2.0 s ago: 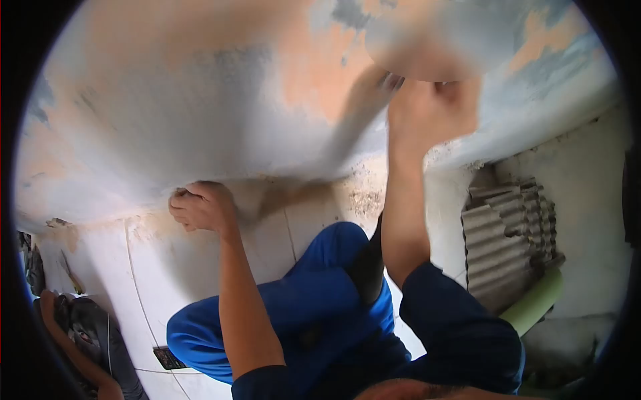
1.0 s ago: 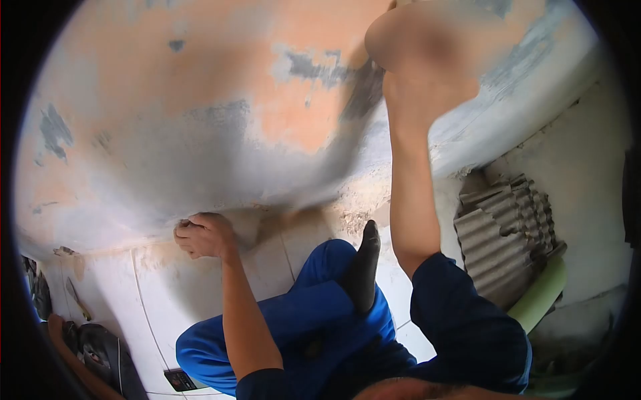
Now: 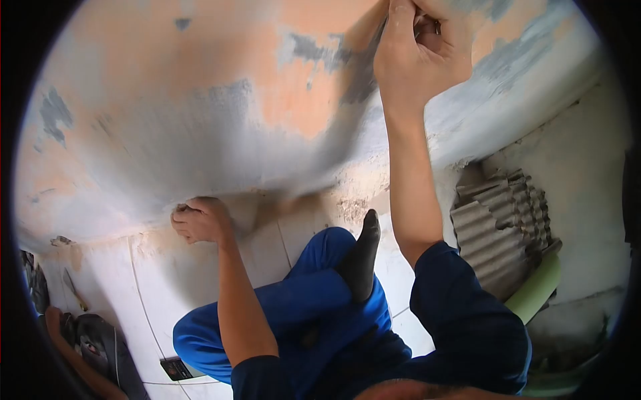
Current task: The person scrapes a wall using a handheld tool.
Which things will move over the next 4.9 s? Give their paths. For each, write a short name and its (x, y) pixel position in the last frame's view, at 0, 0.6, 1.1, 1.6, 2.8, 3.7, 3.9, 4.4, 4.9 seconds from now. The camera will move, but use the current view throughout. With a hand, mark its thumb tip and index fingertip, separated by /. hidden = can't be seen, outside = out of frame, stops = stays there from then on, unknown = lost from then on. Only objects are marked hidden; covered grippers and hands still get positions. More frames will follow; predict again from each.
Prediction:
folded piece of sandpaper: (386, 25) (378, 32) (378, 31) (364, 60) (369, 53) outside (390, 13) outside outside
right hand: outside (382, 18)/(390, 17) outside (376, 32)/(382, 31) (377, 42)/(379, 42) outside (397, 22)/(400, 18) outside outside

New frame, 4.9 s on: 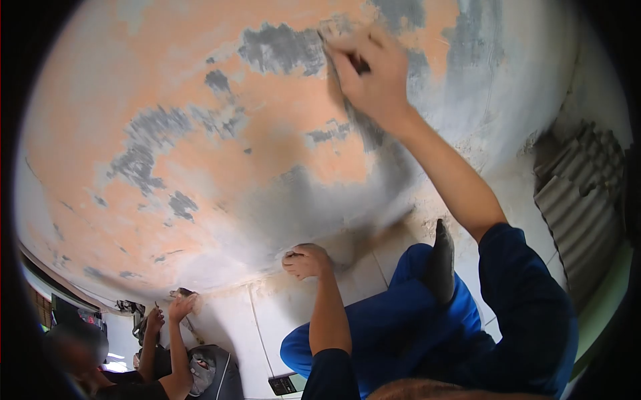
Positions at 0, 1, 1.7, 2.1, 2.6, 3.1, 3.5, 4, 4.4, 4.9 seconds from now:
folded piece of sandpaper: (330, 50) (385, 214) (380, 221) (377, 226) (369, 231) (348, 221) (362, 137) (352, 130) (365, 124) (369, 132)
left hand: (296, 248)/(292, 255) (295, 249)/(291, 256) (289, 251)/(291, 257) (357, 235)/(350, 233) (369, 232)/(372, 234) (353, 220)/(348, 214) (356, 133)/(353, 125) (349, 123)/(344, 122) (361, 108)/(354, 116) (361, 113)/(357, 118)
right hand: (335, 50)/(332, 47) (385, 222)/(387, 215) (378, 228)/(377, 225) (374, 241)/(376, 235) (374, 239)/(375, 233) (365, 252)/(371, 236) (361, 265)/(363, 244) (358, 259)/(361, 240) stops

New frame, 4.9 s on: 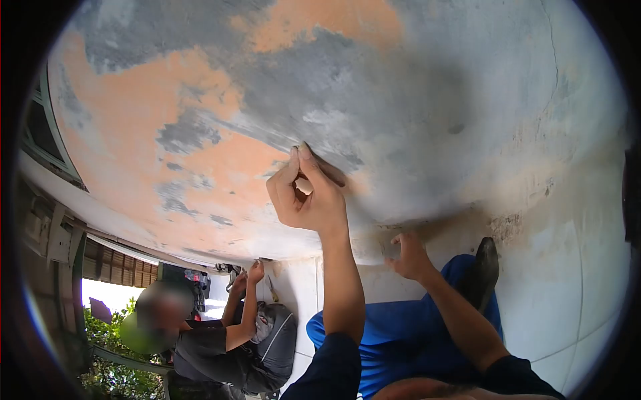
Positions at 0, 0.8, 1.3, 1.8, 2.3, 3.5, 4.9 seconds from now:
folded piece of sandpaper: (320, 165) (321, 178) (233, 147) (256, 153) (258, 149) (274, 156) (260, 149)
left hand: (302, 146)/(300, 152) (307, 173)/(300, 176) (218, 137)/(209, 136) (256, 155)/(234, 142) (249, 143)/(232, 140) (265, 151)/(257, 151) (248, 142)/(239, 141)

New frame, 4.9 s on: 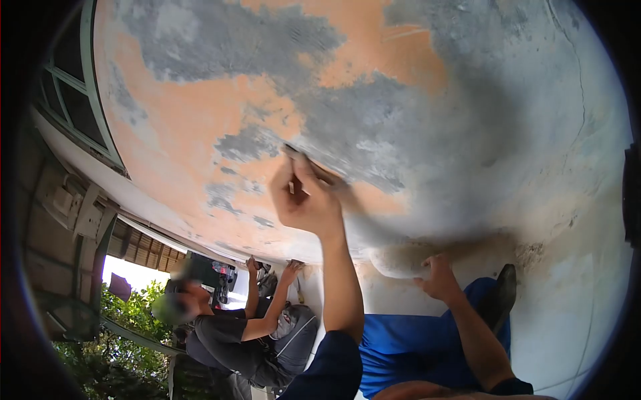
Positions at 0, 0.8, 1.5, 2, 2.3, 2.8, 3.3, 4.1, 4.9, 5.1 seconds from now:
folded piece of sandpaper: (312, 166) (310, 163) (332, 173) (313, 164) (334, 175) (379, 226) (418, 280) (398, 230) (285, 152) (286, 157)
left hand: (302, 159)/(294, 157) (299, 155)/(293, 154) (323, 165)/(318, 163) (310, 160)/(306, 159) (327, 172)/(320, 171) (380, 224)/(372, 218) (418, 276)/(415, 261) (408, 265)/(405, 257) (406, 259)/(403, 254) (404, 260)/(401, 254)
right hand: (418, 280)/(428, 264) (419, 280)/(429, 263) (419, 278)/(429, 262) (418, 283)/(429, 267) (420, 279)/(430, 264) (425, 286)/(434, 271) (419, 274)/(423, 270) (401, 235)/(400, 223) (285, 152)/(281, 148) (283, 152)/(281, 152)

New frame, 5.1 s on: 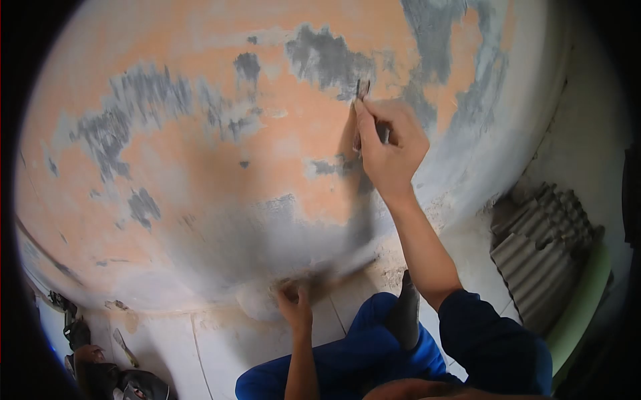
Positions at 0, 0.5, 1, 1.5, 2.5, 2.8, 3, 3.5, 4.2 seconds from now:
folded piece of sandpaper: (361, 110) (362, 94) (358, 125) (355, 102) (351, 151) (347, 144) (350, 132) (354, 140) (352, 141)
left hand: (302, 288)/(294, 284) (287, 296)/(275, 291) (293, 294)/(267, 290) (297, 295)/(272, 287) stops
right hand: (363, 104)/(367, 102) (367, 94)/(368, 92) (358, 116)/(361, 114) (357, 99)/(360, 96) (349, 144)/(353, 144) (352, 143)/(353, 141) (351, 131)/(352, 129) (357, 139)/(360, 135) (354, 140)/(357, 137)

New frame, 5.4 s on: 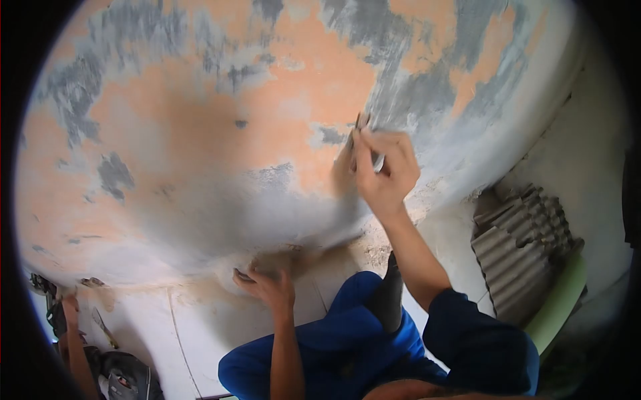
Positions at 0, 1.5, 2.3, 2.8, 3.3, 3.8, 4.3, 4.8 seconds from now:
folded piece of sandpaper: (359, 138) (363, 119) (364, 107) (372, 82) (368, 100) (356, 128) (364, 92) (374, 77)
right hand: (362, 131)/(365, 129) (365, 115)/(369, 114) (369, 105)/(373, 104) (374, 75)/(380, 73) (372, 99)/(374, 97) (358, 117)/(362, 116) (366, 92)/(372, 91) (376, 81)/(379, 79)

